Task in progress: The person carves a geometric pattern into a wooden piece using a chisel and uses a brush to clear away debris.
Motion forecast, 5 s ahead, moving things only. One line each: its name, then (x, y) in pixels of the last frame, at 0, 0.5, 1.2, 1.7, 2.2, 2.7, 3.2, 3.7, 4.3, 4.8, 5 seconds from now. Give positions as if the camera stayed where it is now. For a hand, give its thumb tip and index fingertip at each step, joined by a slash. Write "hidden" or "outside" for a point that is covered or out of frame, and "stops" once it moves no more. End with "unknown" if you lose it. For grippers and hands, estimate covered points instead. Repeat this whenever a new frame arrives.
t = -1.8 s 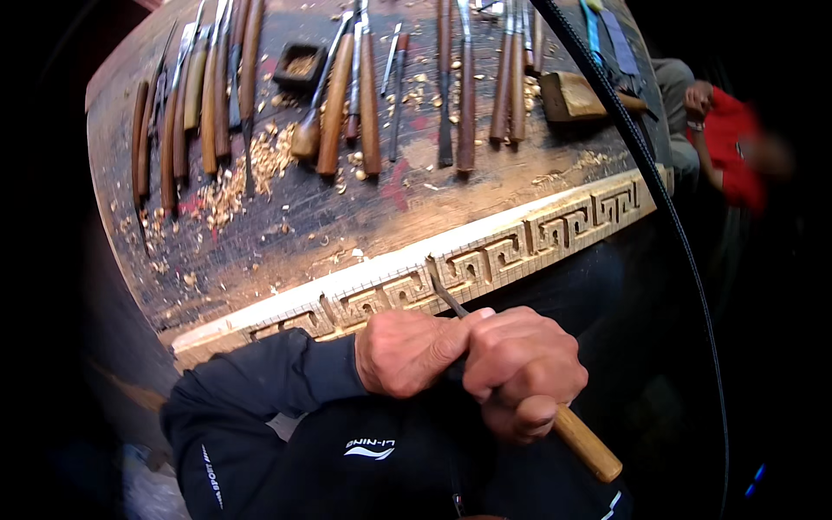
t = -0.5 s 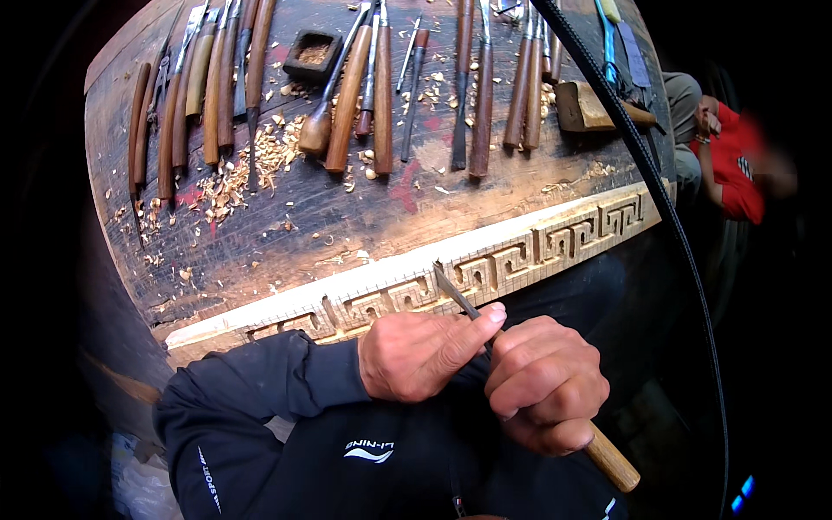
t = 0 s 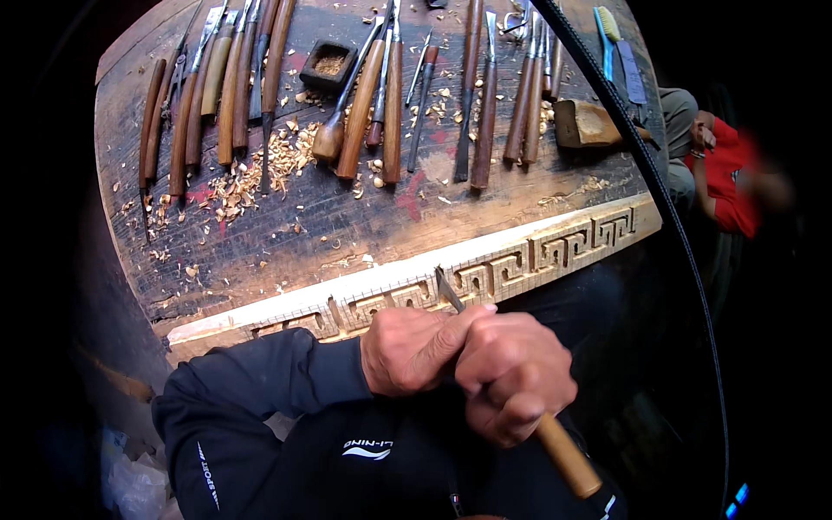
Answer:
wood-handled flat carving chisel: (515, 377) (485, 431) (499, 425) (513, 410) (512, 406) (521, 402) (495, 430) (478, 419) (473, 436) (487, 420) (489, 417)
left hand: (456, 342)/(487, 300) (454, 382)/(482, 366) (458, 367)/(491, 352) (458, 354)/(492, 333) (455, 353)/(490, 329) (456, 349)/(490, 324) (446, 361)/(482, 352) (437, 350)/(465, 341) (439, 366)/(480, 354) (456, 365)/(492, 346) (458, 362)/(489, 342)
right hand: (545, 415)/(499, 397) (451, 505)/(478, 464) outside/(496, 468) outside/(527, 456) outside/(522, 450) (536, 500)/(526, 441) (469, 519)/(499, 466) (465, 498)/(479, 457) (461, 505)/(473, 467) (459, 502)/(482, 449) (456, 504)/(482, 445)

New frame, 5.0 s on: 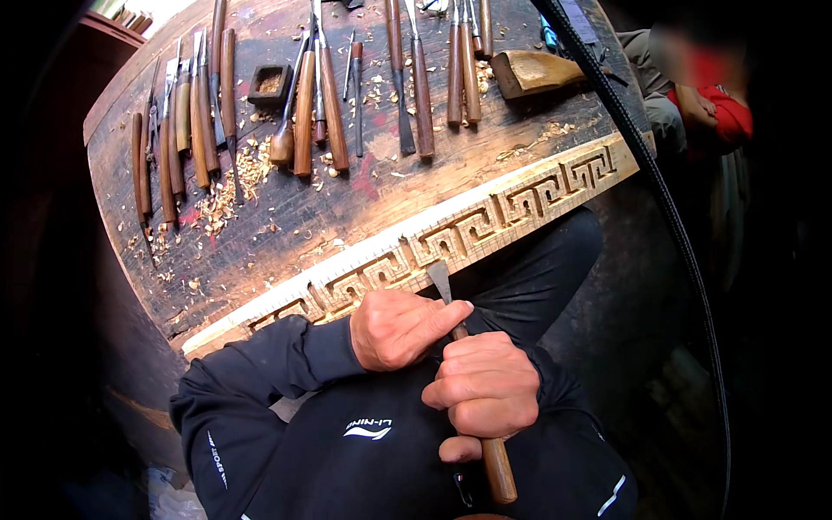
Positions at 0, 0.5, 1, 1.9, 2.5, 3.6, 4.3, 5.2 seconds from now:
wood-handled flat carving chisel: (472, 377) (471, 374) (479, 365) (498, 383) (500, 388) (488, 377) (483, 354) (475, 351)
left hand: (442, 330)/(465, 302) (444, 325)/(464, 298) (443, 321)/(467, 290) (439, 346)/(469, 322) (442, 349)/(470, 326) (438, 339)/(469, 312) (436, 324)/(458, 296) (435, 317)/(454, 293)
right hand: (435, 468)/(467, 407) (437, 471)/(462, 405) (452, 452)/(461, 397) (493, 468)/(498, 423) (518, 488)/(496, 424) (501, 482)/(494, 416) (512, 451)/(497, 390) (497, 446)/(486, 385)

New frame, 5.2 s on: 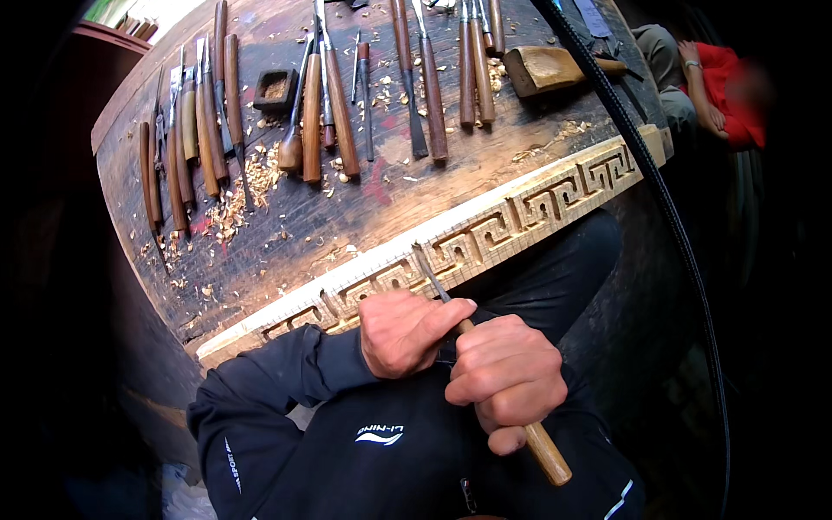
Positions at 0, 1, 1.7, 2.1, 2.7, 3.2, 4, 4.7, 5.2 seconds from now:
wood-handled flat carving chisel: (489, 361) (492, 397) (500, 356) (496, 352) (491, 356) (495, 350) (483, 371) (556, 311) (552, 277)
wooden plank with carved geometric pattern: (426, 256) (426, 256) (426, 256) (426, 256) (426, 256) (426, 256) (426, 256) (450, 208) (441, 206)
left hand: (449, 324)/(469, 300) (456, 354)/(472, 332) (459, 328)/(476, 306) (460, 326)/(475, 300) (455, 330)/(472, 302) (449, 315)/(466, 286) (418, 336)/(446, 308) (288, 282)/(279, 266) (293, 271)/(291, 262)
right hand: (506, 463)/(499, 397) (474, 490)/(492, 439) (561, 441)/(514, 408) (549, 440)/(507, 401) (527, 450)/(498, 407) (521, 429)/(495, 390) (475, 397)/(492, 353) (546, 307)/(552, 298) (551, 277)/(546, 266)

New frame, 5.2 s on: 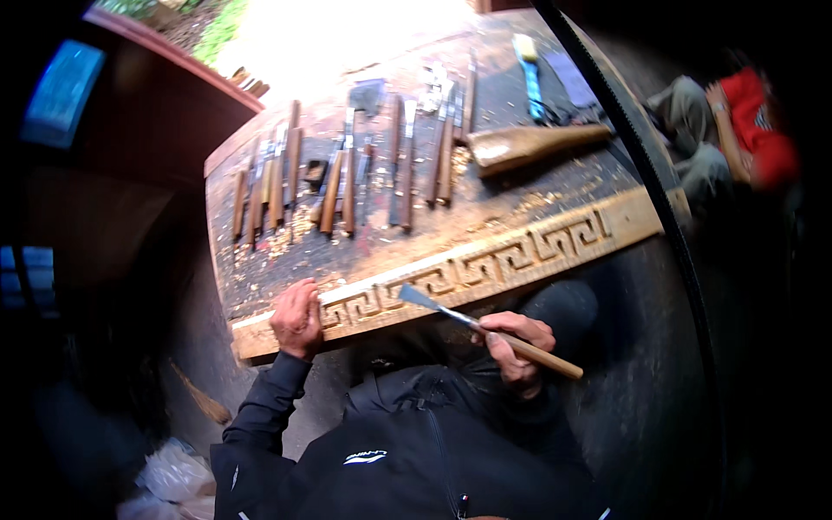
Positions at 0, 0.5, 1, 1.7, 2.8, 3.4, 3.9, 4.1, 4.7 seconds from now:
wood-handled flat carving chisel: (491, 333) (397, 238) (342, 185) (350, 204) (400, 401) (405, 401) (406, 391) stops
wooden plank with carved geometric pattern: (449, 277) (407, 289) (399, 291) (402, 297) (415, 301) stops
left hand: (312, 292)/(313, 287) (326, 292)/(322, 284) (330, 293)/(323, 285) (341, 341)/(312, 299) (391, 372)/(398, 360) (389, 370)/(401, 362) (391, 366)/(402, 355) (391, 365)/(403, 356) (388, 362)/(405, 348)
right hand: (492, 333)/(484, 321) (383, 241)/(370, 224) (327, 195)/(318, 190) (327, 210)/(322, 193) (392, 423)/(397, 393) (403, 417)/(402, 393) stops

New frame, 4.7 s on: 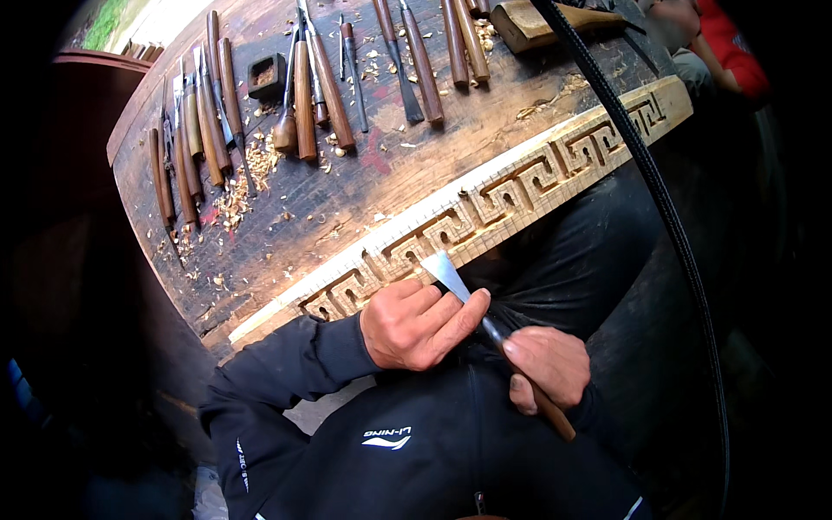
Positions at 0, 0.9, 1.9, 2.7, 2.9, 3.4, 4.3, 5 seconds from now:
wood-handled flat carving chisel: (502, 344) (512, 355) (502, 331) (496, 319) (506, 336) (522, 386) (551, 180) (545, 209)
left hand: (454, 312)/(483, 289) (469, 314)/(488, 291) (460, 306)/(483, 274) (459, 296)/(480, 268) (458, 306)/(485, 280) (463, 331)/(483, 308) (404, 252)/(435, 192) (401, 262)/(440, 202)
right hand: (511, 371)/(509, 344) (514, 373)/(510, 349) (504, 352)/(501, 331) (494, 341)/(491, 322) (505, 376)/(514, 342) (524, 486)/(514, 417) (697, 122)/(581, 192) (678, 173)/(565, 226)

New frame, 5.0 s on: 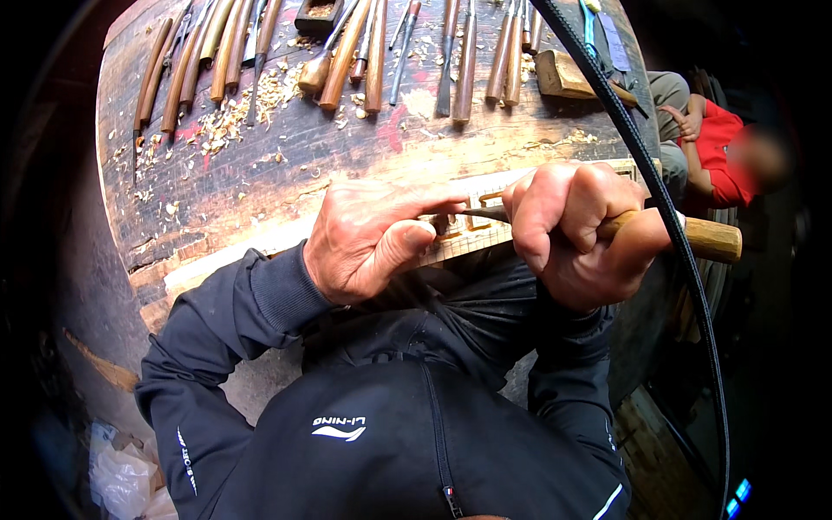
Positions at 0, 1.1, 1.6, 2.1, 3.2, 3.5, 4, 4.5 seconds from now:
wood-handled flat carving chisel: (578, 224) (562, 241) (571, 227) (571, 228) (569, 236) (568, 229) (568, 230) (542, 258)
left hand: (428, 234)/(454, 193) (436, 220)/(450, 166) (421, 227)/(450, 167) (425, 229)/(451, 168) (418, 228)/(450, 161) (425, 228)/(454, 162) (417, 229)/(446, 161) (414, 219)/(441, 162)
right hand: (694, 224)/(583, 242) (631, 262)/(544, 264) (686, 220)/(588, 252) (688, 232)/(590, 256) (684, 233)/(587, 256) (678, 224)/(582, 254) (671, 218)/(576, 253) (547, 243)/(522, 272)

